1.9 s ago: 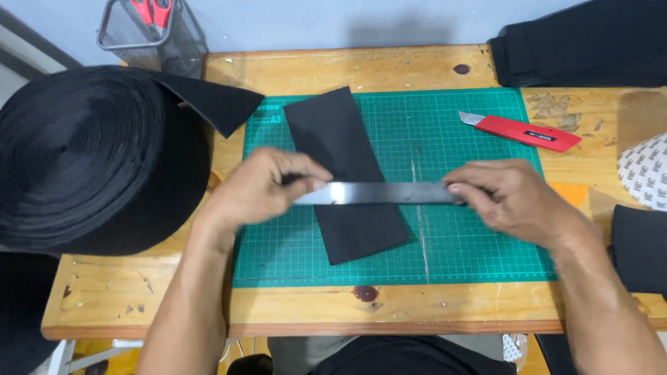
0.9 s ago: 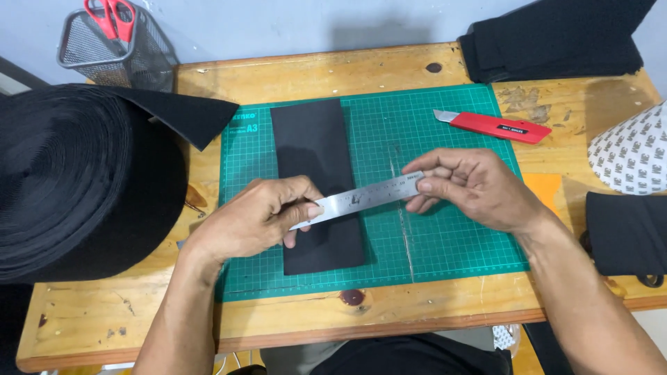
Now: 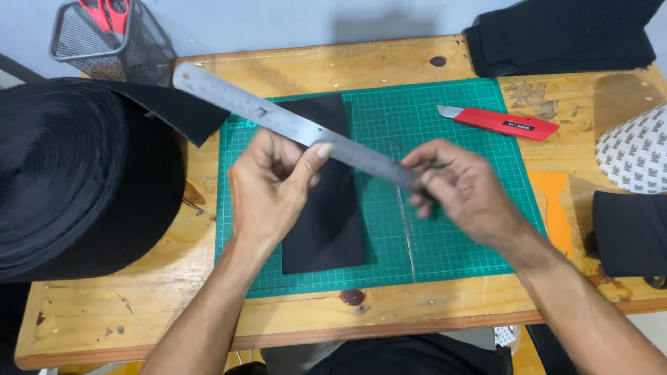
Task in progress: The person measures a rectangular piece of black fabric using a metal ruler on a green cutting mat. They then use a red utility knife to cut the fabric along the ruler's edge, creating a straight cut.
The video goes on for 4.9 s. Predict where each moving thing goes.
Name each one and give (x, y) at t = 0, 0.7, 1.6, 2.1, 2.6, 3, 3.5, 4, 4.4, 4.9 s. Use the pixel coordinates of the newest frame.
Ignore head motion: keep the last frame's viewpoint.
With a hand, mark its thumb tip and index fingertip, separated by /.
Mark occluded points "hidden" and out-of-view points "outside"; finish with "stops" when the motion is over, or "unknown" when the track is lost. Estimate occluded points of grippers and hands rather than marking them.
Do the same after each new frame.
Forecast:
metal ruler: (307, 132) (288, 201) (327, 221) (334, 219) stops
rectangular black fabric piece: (321, 184) (321, 184) (420, 77) (377, 128) (341, 118) (329, 111) (329, 114) (331, 116) (331, 106) (323, 105)
left hand: (325, 146)/(301, 166) (328, 188)/(332, 192) (363, 221)/(375, 205) (363, 135)/(360, 130) (313, 92)/(314, 85) (295, 85)/(296, 76) (277, 83)/(282, 61) (283, 89)/(284, 57) (310, 105)/(303, 64) (289, 93)/(284, 58)
right hand: (423, 176)/(407, 162) (366, 270)/(375, 255) (486, 57)/(500, 38) (419, 92)/(425, 96) (381, 140)/(382, 143) (373, 160)/(370, 150) (383, 148)/(377, 146) (383, 143)/(376, 142) (387, 147)/(379, 137) (389, 151)/(376, 131)

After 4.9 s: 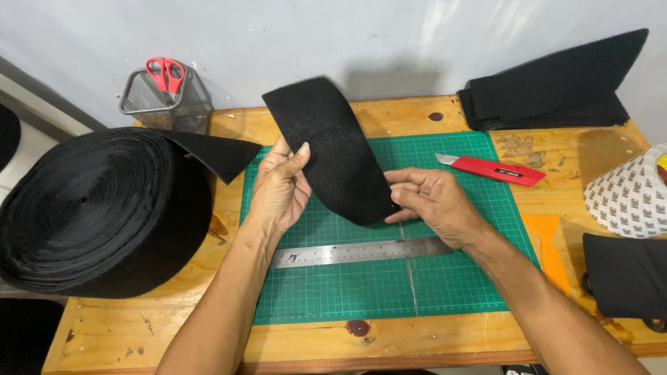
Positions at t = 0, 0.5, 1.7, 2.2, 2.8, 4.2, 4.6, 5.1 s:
rectangular black fabric piece: (337, 154) (330, 149) (331, 146) (360, 155) (359, 159) (378, 187) (375, 185) (372, 181)
left hand: (309, 145)/(306, 118) (304, 142)/(300, 114) (297, 139)/(301, 112) (342, 189)/(332, 134) (336, 183)/(327, 133) (343, 180)/(349, 159) (335, 174)/(340, 155) (334, 172)/(340, 155)
right hand: (393, 194)/(381, 177) (396, 195)/(395, 179) (403, 183)/(396, 174) (403, 180)/(402, 175) (399, 190)/(400, 186) (401, 186)/(398, 163) (403, 189)/(398, 165) (402, 186)/(396, 169)

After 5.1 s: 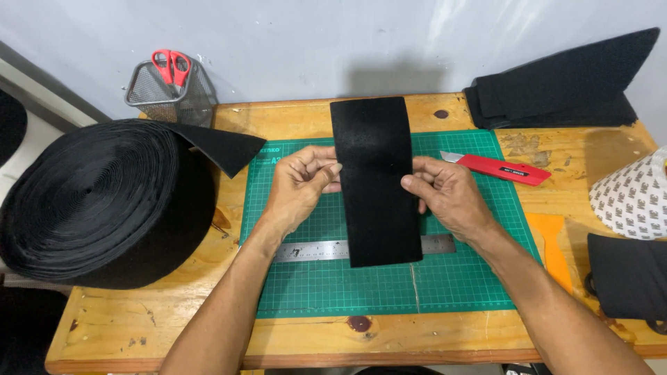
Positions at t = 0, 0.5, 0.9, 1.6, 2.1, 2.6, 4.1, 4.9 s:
rectangular black fabric piece: (376, 177) (377, 178) (390, 192) (387, 192) (386, 194) (391, 186) (367, 156) (368, 153)
left hand: (337, 167)/(344, 150) (338, 169)/(341, 152) (354, 181)/(358, 162) (347, 182)/(352, 164) (351, 183)/(353, 166) (359, 186)/(361, 173) (342, 174)/(341, 172) (341, 174)/(340, 170)
right hand: (406, 182)/(400, 165) (410, 175)/(401, 172) (406, 172)/(409, 165) (416, 164)/(408, 168) (414, 168)/(408, 167) (414, 162)/(414, 164) (404, 183)/(399, 162) (405, 183)/(401, 163)

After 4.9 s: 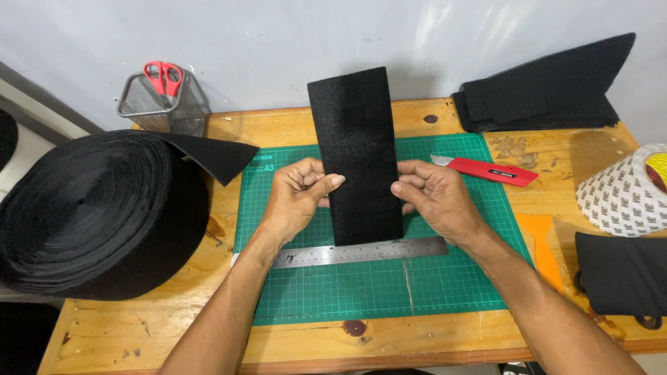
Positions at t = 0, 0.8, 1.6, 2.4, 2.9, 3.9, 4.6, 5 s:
rectangular black fabric piece: (359, 158) (364, 157) (363, 161) (369, 190) (372, 185) (393, 155) (388, 158) (387, 157)
left hand: (333, 179)/(332, 176) (331, 168)/(339, 162) (331, 179)/(333, 167) (332, 175)/(339, 164) (339, 179)/(331, 162) (358, 206)/(358, 174) (365, 221)/(363, 188) (372, 252)/(373, 190)
right hand: (396, 187)/(391, 167) (401, 182)/(394, 166) (399, 184)/(394, 170) (417, 166)/(405, 153) (404, 184)/(405, 139) (423, 156)/(426, 180) (412, 161)/(421, 186) (414, 160)/(421, 182)

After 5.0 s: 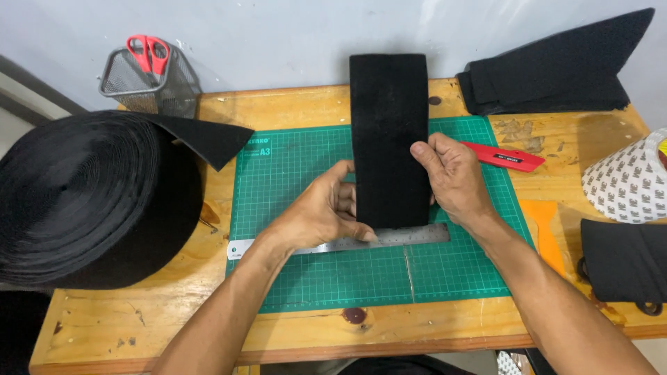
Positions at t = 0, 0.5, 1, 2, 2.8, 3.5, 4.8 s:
metal ruler: (338, 241) (338, 241) (338, 241) (338, 241) (338, 241) (338, 241) (305, 242)
rectangular black fabric piece: (390, 141) (379, 147) (378, 147) (361, 185) (362, 186) (369, 168) (378, 178)
left hand: (374, 240)/(375, 175) (352, 179)/(350, 163) (351, 179)/(347, 174) (301, 135)/(303, 126) (297, 128)/(303, 134) (352, 205)/(347, 188) (357, 262)/(369, 226)
right hand: (418, 144)/(425, 167) (410, 152)/(420, 176) (407, 151)/(414, 176) (388, 182)/(404, 200) (390, 187)/(398, 190) (440, 190)/(433, 179) (409, 268)/(384, 205)

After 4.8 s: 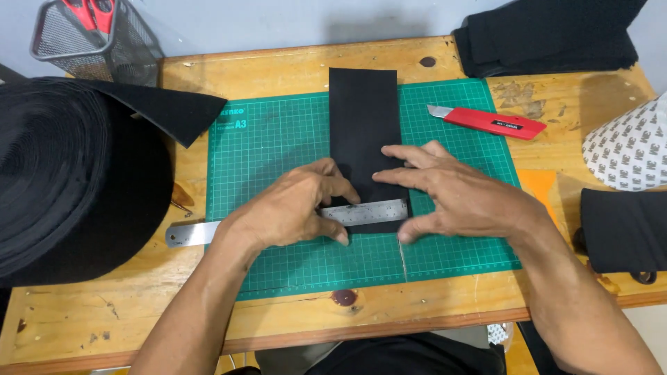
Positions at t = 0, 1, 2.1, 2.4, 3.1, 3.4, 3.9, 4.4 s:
left hand: (345, 243)/(357, 203) (343, 238)/(363, 202) (351, 224)/(369, 206) (343, 213)/(362, 209) (328, 229)/(339, 210) stops
right hand: (400, 247)/(373, 180) (422, 195)/(392, 181) (405, 156)/(395, 138) stops

